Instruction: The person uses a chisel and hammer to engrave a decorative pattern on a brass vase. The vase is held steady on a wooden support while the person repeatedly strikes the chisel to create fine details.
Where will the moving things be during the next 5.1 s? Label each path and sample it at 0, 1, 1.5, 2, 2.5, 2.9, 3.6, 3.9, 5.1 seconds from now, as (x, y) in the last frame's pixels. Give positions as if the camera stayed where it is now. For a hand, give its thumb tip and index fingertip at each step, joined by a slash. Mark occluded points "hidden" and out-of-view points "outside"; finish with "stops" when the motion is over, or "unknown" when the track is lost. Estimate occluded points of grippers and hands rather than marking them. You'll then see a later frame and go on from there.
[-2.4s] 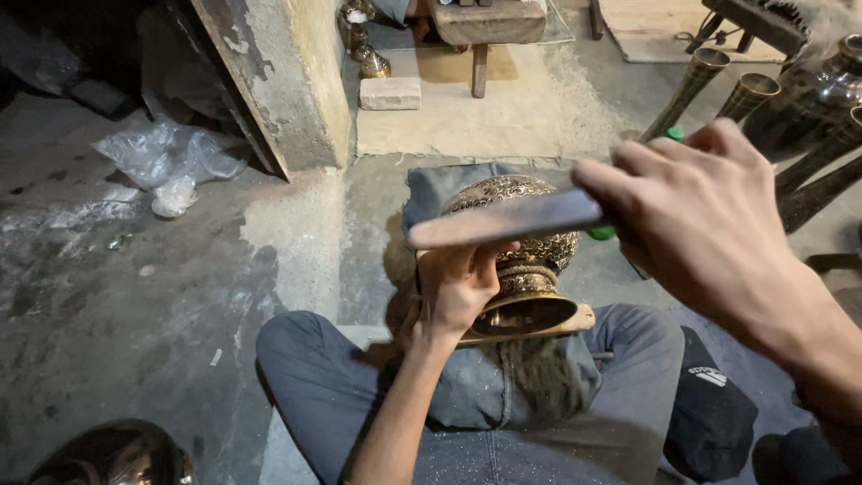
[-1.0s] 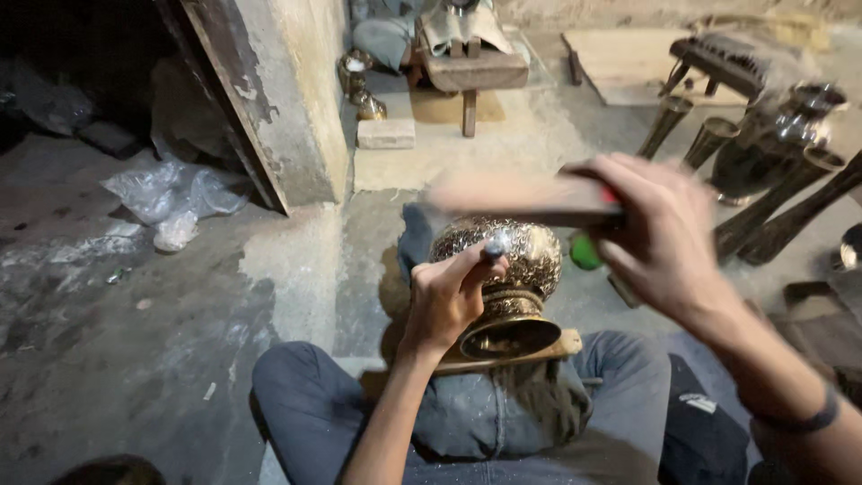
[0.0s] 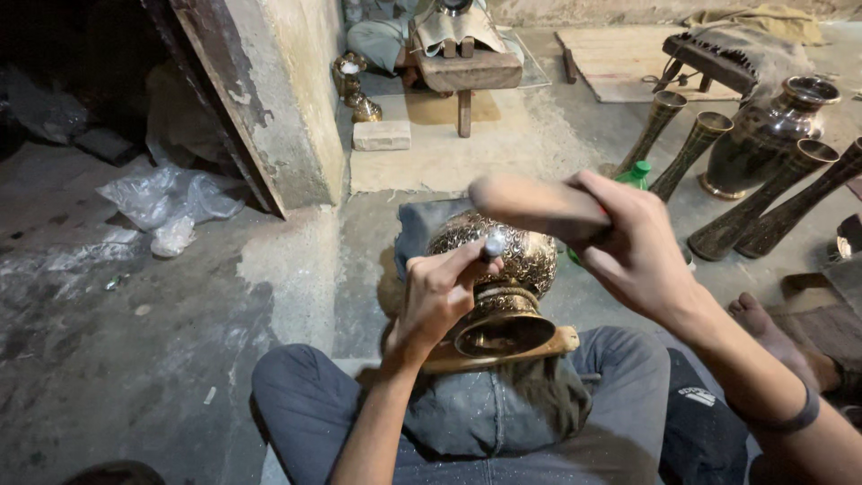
flat wooden mallet stick: (555, 209) (501, 245) (589, 258) (645, 332) (620, 279) (559, 211) (590, 203) (562, 228) (669, 255)
small metal chisel: (490, 251) (426, 256) (391, 260) (461, 254) (527, 261) (521, 251) (527, 250) (527, 248) (524, 241)
left hand: (486, 260)/(491, 249) (475, 270)/(474, 260) (412, 266)/(407, 262) (476, 263)/(477, 245) (493, 269)/(528, 243) (503, 263)/(522, 245) (502, 266)/(524, 240) (503, 263)/(524, 241) (516, 264)/(533, 236)
right hand: (578, 247)/(564, 197) (570, 234)/(547, 203) (603, 287)/(605, 250) (611, 356)/(641, 352) (612, 310)/(634, 277) (605, 200)/(598, 172) (601, 217)/(594, 183) (602, 223)/(600, 196) (618, 295)/(653, 218)

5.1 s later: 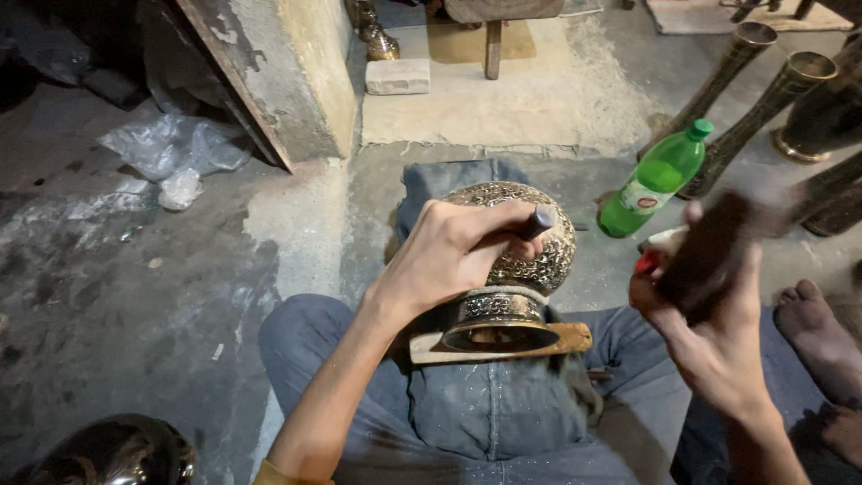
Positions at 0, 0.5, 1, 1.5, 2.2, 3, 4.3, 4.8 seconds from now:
flat wooden mallet stick: (714, 253) (623, 237) (598, 205) (630, 217) (663, 218) (693, 214) (592, 189) (619, 179)
small metal chisel: (535, 224) (534, 242) (547, 239) (553, 236) (555, 241) (534, 228) (535, 216) (533, 212)
left hand: (524, 249)/(546, 218) (531, 262)/(558, 224) (518, 266)/(551, 236) (517, 258)/(553, 227) (519, 260)/(557, 233) (511, 243)/(533, 215) (504, 234)/(531, 209) (500, 236)/(534, 205)
right hand: (642, 294)/(700, 204) (681, 274)/(691, 240) (628, 220)/(626, 169) (660, 251)/(666, 184) (663, 251)/(667, 199) (691, 249)/(694, 175) (658, 203)/(623, 147) (651, 216)/(655, 149)

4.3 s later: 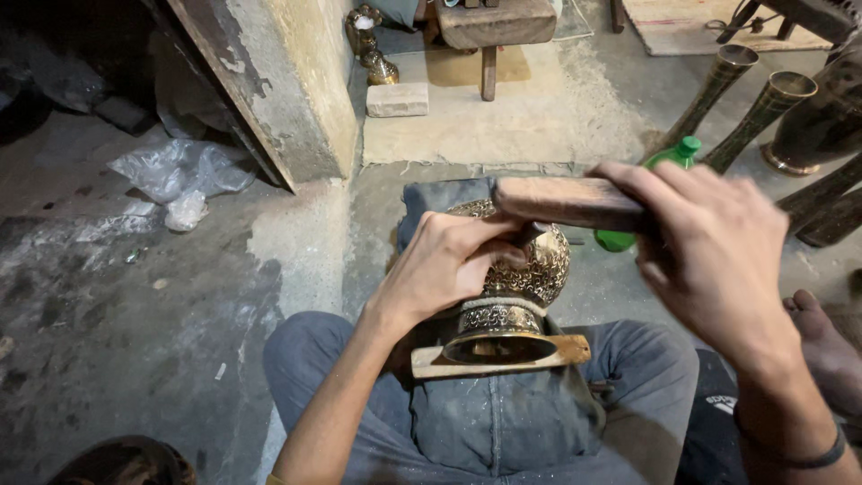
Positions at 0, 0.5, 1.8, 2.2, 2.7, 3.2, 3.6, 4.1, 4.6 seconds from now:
flat wooden mallet stick: (586, 205) (611, 195) (536, 390) (580, 374) (593, 345) (598, 340) (574, 343) (687, 391) (674, 364)
small metal chisel: (532, 232) (530, 228) (393, 410) (401, 409) (414, 421) (471, 386) (465, 359) (384, 327) (491, 237)
left hand: (503, 250)/(528, 225) (499, 252)/(531, 222) (412, 416)/(406, 402) (420, 418)/(411, 402) (433, 429)/(427, 415) (483, 387)/(474, 365) (476, 364)/(459, 329) (412, 323)/(405, 304) (497, 256)/(508, 225)
right hand: (650, 218)/(613, 165) (643, 230)/(644, 167) (541, 386)/(540, 329) (569, 387)/(577, 336) (556, 343)/(584, 327) (561, 339)/(589, 326) (561, 360)/(575, 321) (624, 367)/(655, 365) (634, 384)/(634, 379)

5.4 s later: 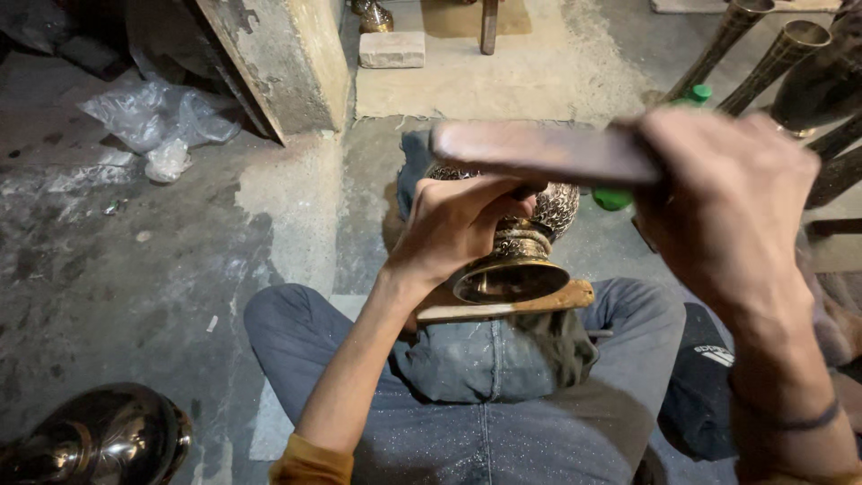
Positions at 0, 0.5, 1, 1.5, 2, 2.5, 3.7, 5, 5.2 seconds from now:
flat wooden mallet stick: (566, 154) (573, 160) (571, 164) (624, 139) (602, 170) (608, 163) (714, 306) (512, 165) (593, 119)
small metal chisel: (528, 190) (529, 189) (531, 188) (532, 187) (524, 193) (534, 193) (495, 183) (520, 197) (523, 199)
left hand: (512, 210)/(531, 187) (524, 212)/(538, 191) (526, 212)/(532, 192) (527, 209)/(537, 180) (520, 205)/(534, 183) (518, 206)/(534, 186) (502, 190)/(514, 170) (514, 203)/(518, 202) (518, 213)/(532, 201)
right hand: (624, 160)/(632, 149) (619, 149)/(607, 135) (642, 172)/(625, 149) (653, 183)/(645, 118) (643, 217)/(641, 144) (649, 196)/(641, 136) (648, 306)/(660, 306) (610, 197)/(572, 133) (596, 186)/(626, 123)

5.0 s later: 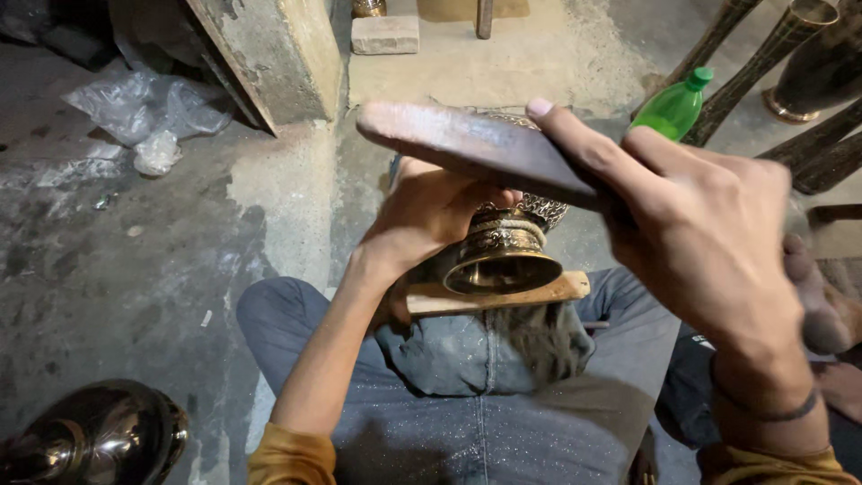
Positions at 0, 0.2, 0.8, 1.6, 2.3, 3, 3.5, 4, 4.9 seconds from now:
flat wooden mallet stick: (505, 155) (588, 106) (584, 164) (704, 225) (677, 167) (573, 181) (667, 218) (641, 253) (682, 171)
small metal chisel: (513, 188) (517, 190) (543, 199) (547, 197) (547, 195) (502, 165) (466, 141) (540, 186) (553, 188)
left hand: (507, 194)/(512, 193) (511, 204)/(525, 192) (519, 226)/(540, 199) (517, 218)/(543, 190) (523, 207)/(547, 185) (522, 212)/(544, 176) (482, 161)/(497, 140) (525, 206)/(551, 179) (531, 202)/(567, 170)
right hand: (606, 187)/(566, 120) (592, 176)/(622, 109) (649, 201)/(645, 147) (642, 218)/(704, 149) (646, 203)/(729, 146) (634, 240)/(622, 167) (636, 263)/(662, 225) (612, 296)/(645, 258) (672, 213)/(757, 139)

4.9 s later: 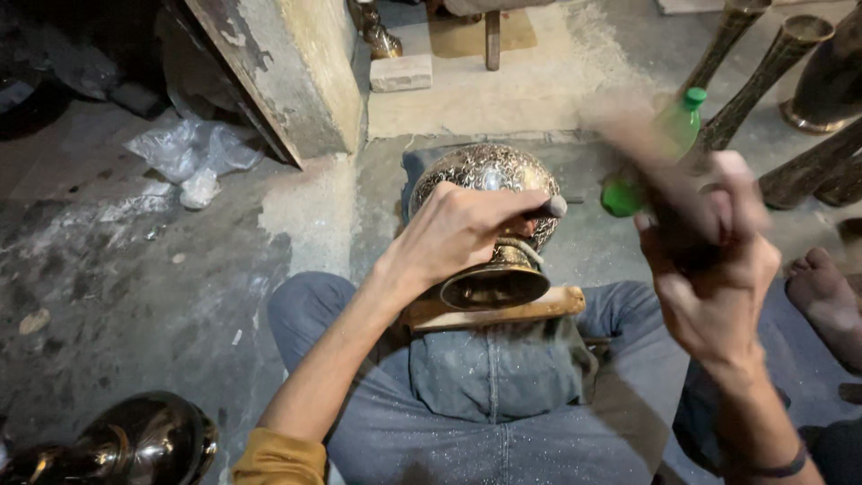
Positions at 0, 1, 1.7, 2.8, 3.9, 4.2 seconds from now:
flat wooden mallet stick: (663, 189) (616, 200) (581, 177) (629, 265) (584, 155) (535, 171)
small metal chisel: (545, 209) (534, 209) (525, 212) (486, 206) (497, 193) hidden
left hand: (527, 222)/(555, 192) (518, 228)/(532, 201) (507, 226)/(517, 210) (490, 221)/(507, 207) (491, 204)/(504, 179) (487, 200)/(506, 187)
right hand: (657, 229)/(728, 157) (642, 243)/(634, 197) (609, 231)/(624, 144) (650, 303)/(662, 256) (630, 186)/(630, 142) (613, 174)/(566, 130)

